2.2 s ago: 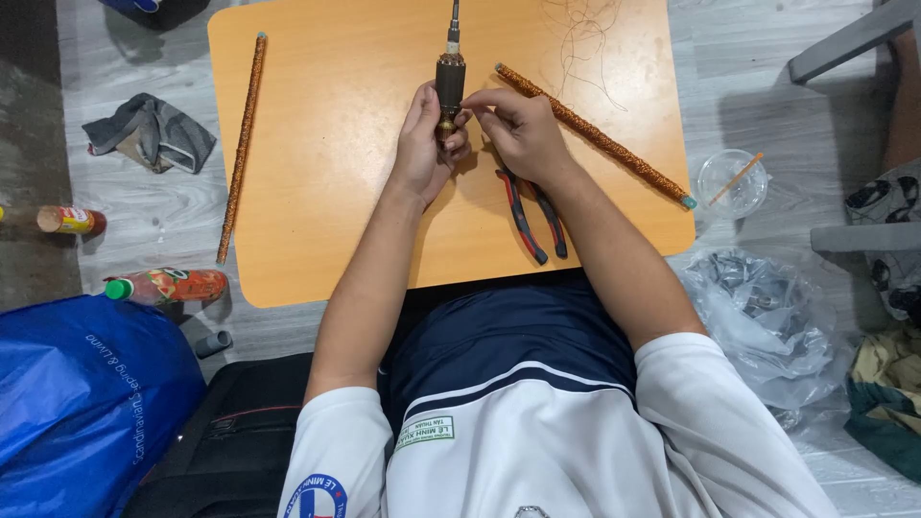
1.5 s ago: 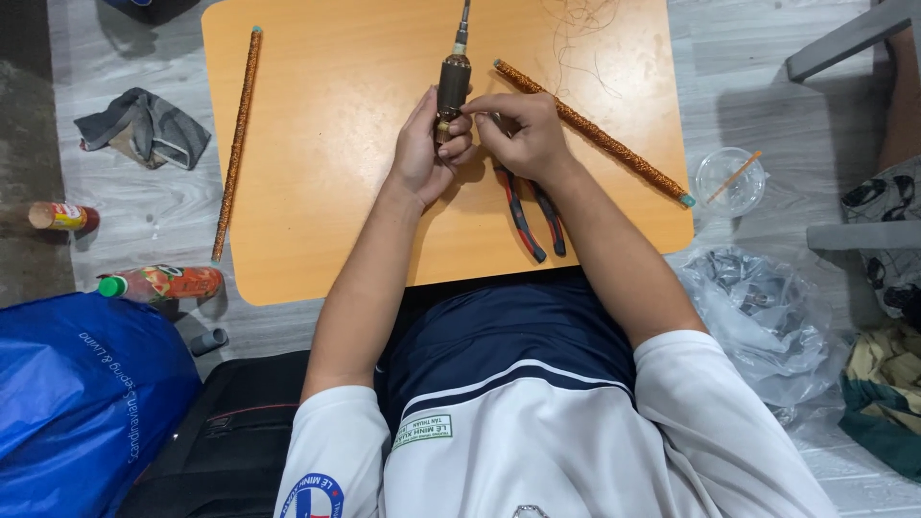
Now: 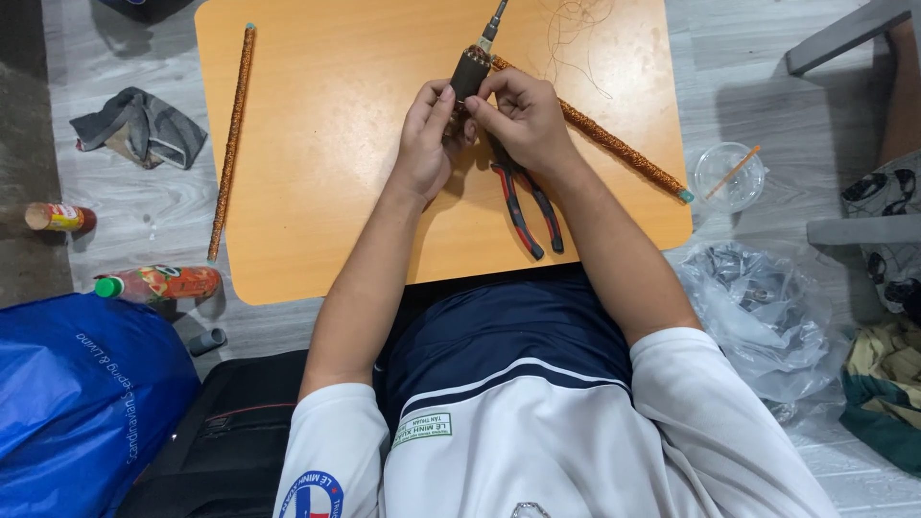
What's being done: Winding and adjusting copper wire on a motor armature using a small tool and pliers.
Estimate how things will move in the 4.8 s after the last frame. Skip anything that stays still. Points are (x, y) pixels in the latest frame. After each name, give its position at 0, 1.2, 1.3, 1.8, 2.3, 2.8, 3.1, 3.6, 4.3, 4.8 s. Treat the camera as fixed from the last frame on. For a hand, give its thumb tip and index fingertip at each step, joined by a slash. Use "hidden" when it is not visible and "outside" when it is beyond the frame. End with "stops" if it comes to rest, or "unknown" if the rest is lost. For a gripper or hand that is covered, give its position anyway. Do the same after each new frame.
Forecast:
thin loose copper wire: (576, 32) outside outside (579, 14) (582, 24) (581, 7) (580, 19) (579, 39) (577, 33) (583, 20)
left hand: (451, 91)/(462, 93) (437, 88)/(446, 92) (435, 88)/(446, 90) (439, 90)/(448, 91) (443, 89)/(452, 84) (443, 90)/(451, 84) (439, 90)/(449, 83) (441, 91)/(454, 79) (434, 88)/(448, 88) (431, 87)/(442, 95)
right hand: (468, 102)/(479, 104) (463, 108)/(463, 105) (463, 108)/(460, 100) (465, 112)/(467, 109) (473, 100)/(470, 93) (464, 105)/(467, 103) (464, 104)/(463, 103) (472, 105)/(476, 111) (461, 99)/(475, 116) (461, 103)/(474, 98)

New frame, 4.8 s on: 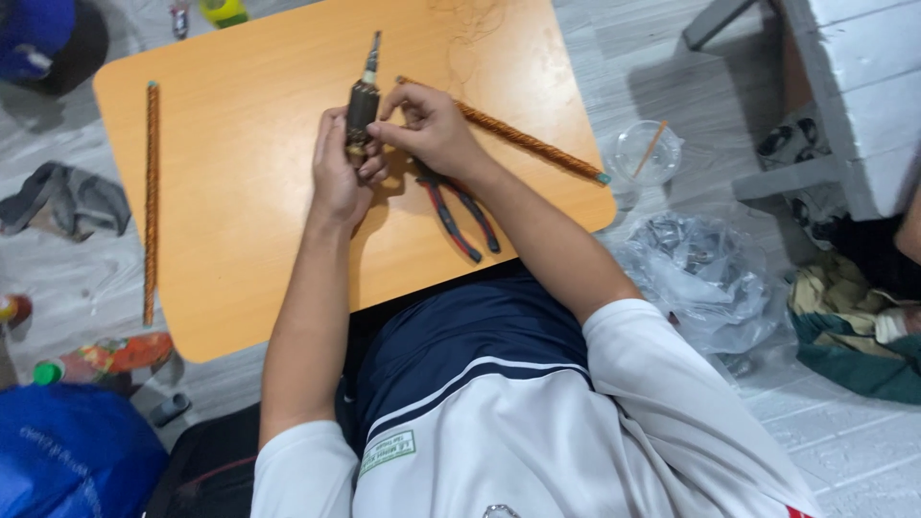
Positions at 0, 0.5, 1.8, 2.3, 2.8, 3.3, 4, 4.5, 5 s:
thin loose copper wire: (469, 32) (472, 9) (466, 63) (471, 71) (484, 55) (474, 64) (461, 77) (456, 77) (456, 71)
left hand: (342, 115)/(354, 121) (345, 117)/(358, 117) (362, 120)/(365, 101) (354, 114)/(363, 101) (350, 113)/(368, 107) (365, 120)/(361, 113) (345, 112)/(345, 96) (355, 114)/(351, 101) (349, 112)/(362, 100)
right hand: (372, 126)/(384, 120) (371, 132)/(361, 101) (381, 120)/(376, 90) (385, 117)/(376, 84) (376, 122)/(368, 88) (376, 124)/(366, 101) (379, 123)/(369, 97) (376, 124)/(367, 104) (378, 122)/(371, 105)

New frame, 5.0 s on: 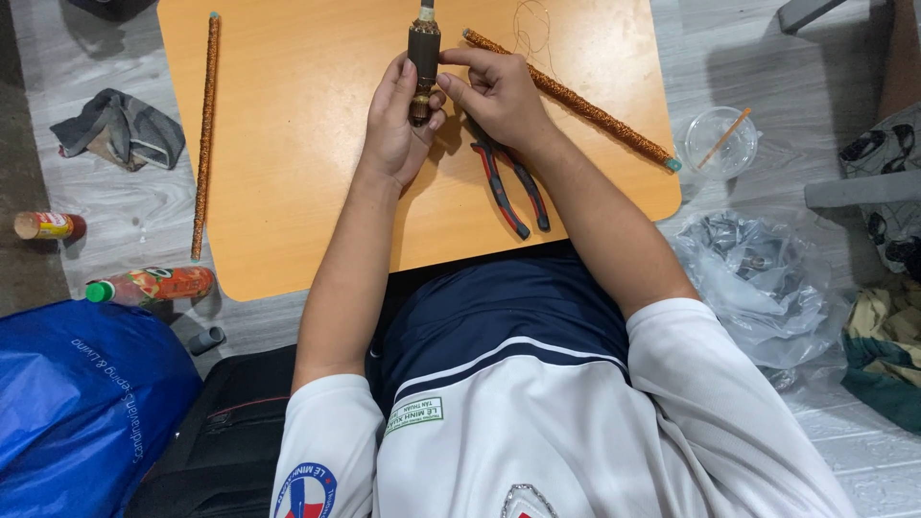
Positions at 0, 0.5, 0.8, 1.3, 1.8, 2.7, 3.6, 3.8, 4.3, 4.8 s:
thin loose copper wire: (532, 29) (518, 33) (515, 32) (513, 31) (502, 32) hidden outside outside outside outside
left hand: (412, 64)/(426, 53) (412, 66)/(415, 42) (408, 68)/(418, 44) (419, 70)/(425, 47) (414, 66)/(420, 48) (431, 80)/(420, 41) stops
right hand: (441, 78)/(436, 59) (441, 80)/(438, 51) (442, 80)/(440, 56) (441, 83)/(446, 67) (439, 82)/(454, 86) (442, 79)/(443, 69) (445, 79)/(445, 76) (446, 76)/(447, 77) (454, 78)/(441, 74) (447, 87)/(442, 88)

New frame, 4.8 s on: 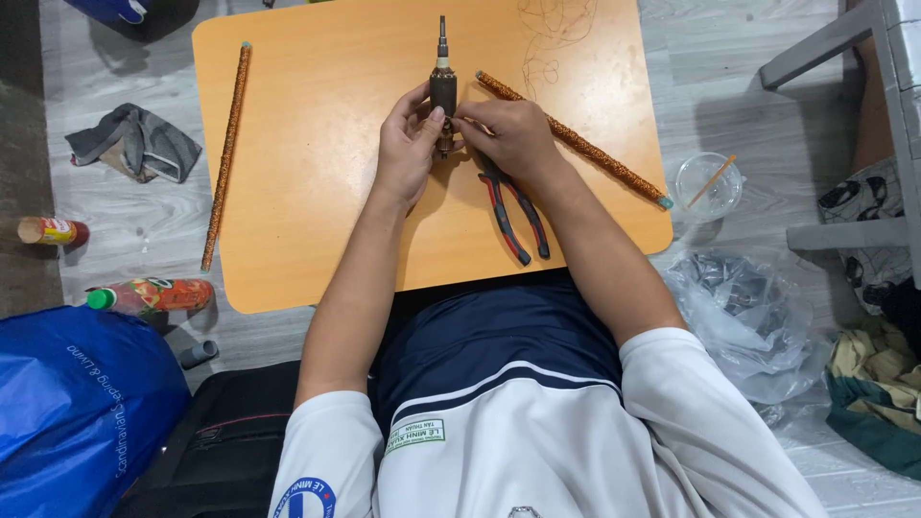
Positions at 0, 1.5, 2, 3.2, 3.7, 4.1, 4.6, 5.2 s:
thin loose copper wire: (554, 32) (540, 57) (553, 39) (551, 52) (535, 70) (546, 65) (548, 64) (536, 76)

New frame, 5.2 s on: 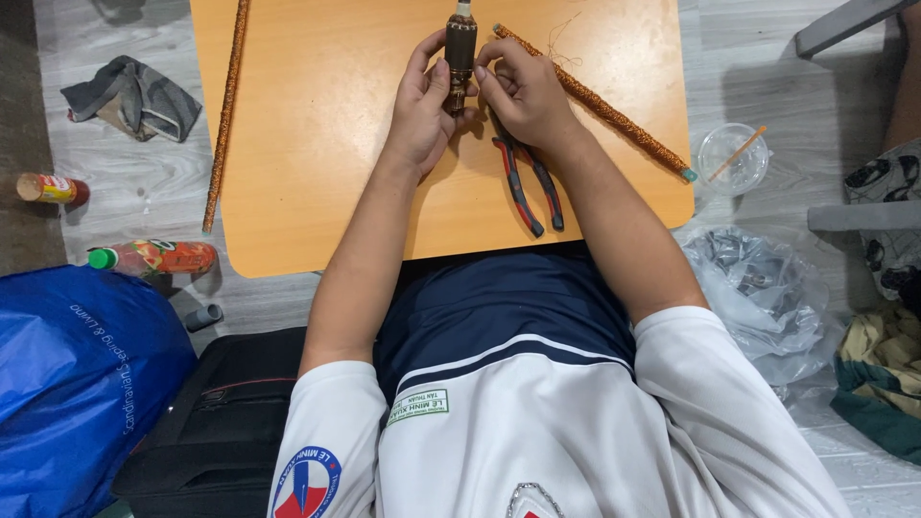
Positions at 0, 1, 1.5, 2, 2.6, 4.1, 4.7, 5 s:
motor armature: (460, 46) (440, 26) (448, 32) (456, 42) (455, 49) (438, 46) stops
thin loose copper wire: (561, 32) outside outside outside outside outside (585, 2) (581, 6)
left hand: (447, 60)/(452, 34) (437, 45)/(433, 10) (441, 51)/(443, 23) (445, 58)/(465, 51) (450, 64)/(465, 56) (445, 65)/(446, 48) (444, 66)/(443, 35) (441, 66)/(453, 34)
right hand: (476, 72)/(480, 72) (470, 60)/(459, 57) (473, 68)/(459, 59) (471, 70)/(472, 67) (474, 72)/(475, 70) (488, 64)/(481, 72) (489, 54)/(484, 60) (488, 58)/(494, 78)

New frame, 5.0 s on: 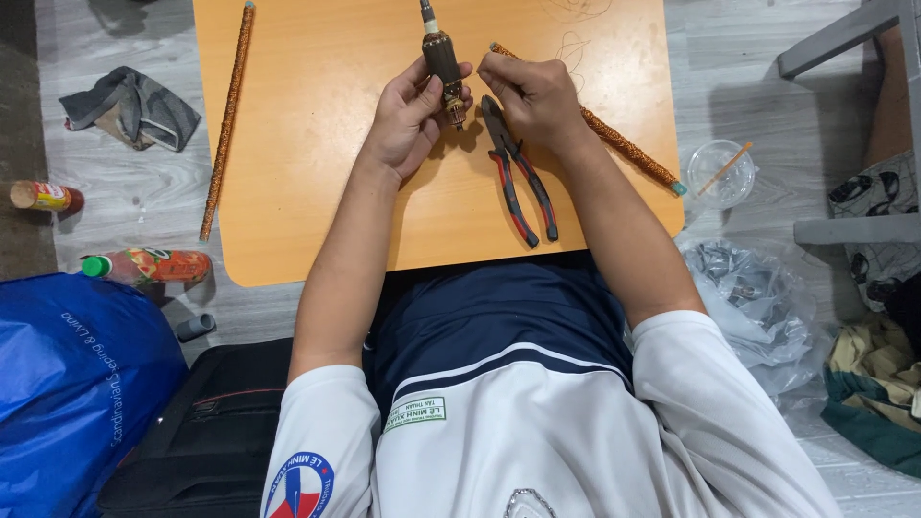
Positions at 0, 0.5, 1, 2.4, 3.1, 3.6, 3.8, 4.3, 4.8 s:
right hand: (487, 73)/(492, 92) (492, 83)/(467, 75) (492, 92)/(462, 82) (479, 85)/(479, 84) (476, 87)/(471, 85) (478, 85)/(475, 87) (477, 85)/(474, 87) (477, 89)/(471, 87) (476, 88)/(463, 81)

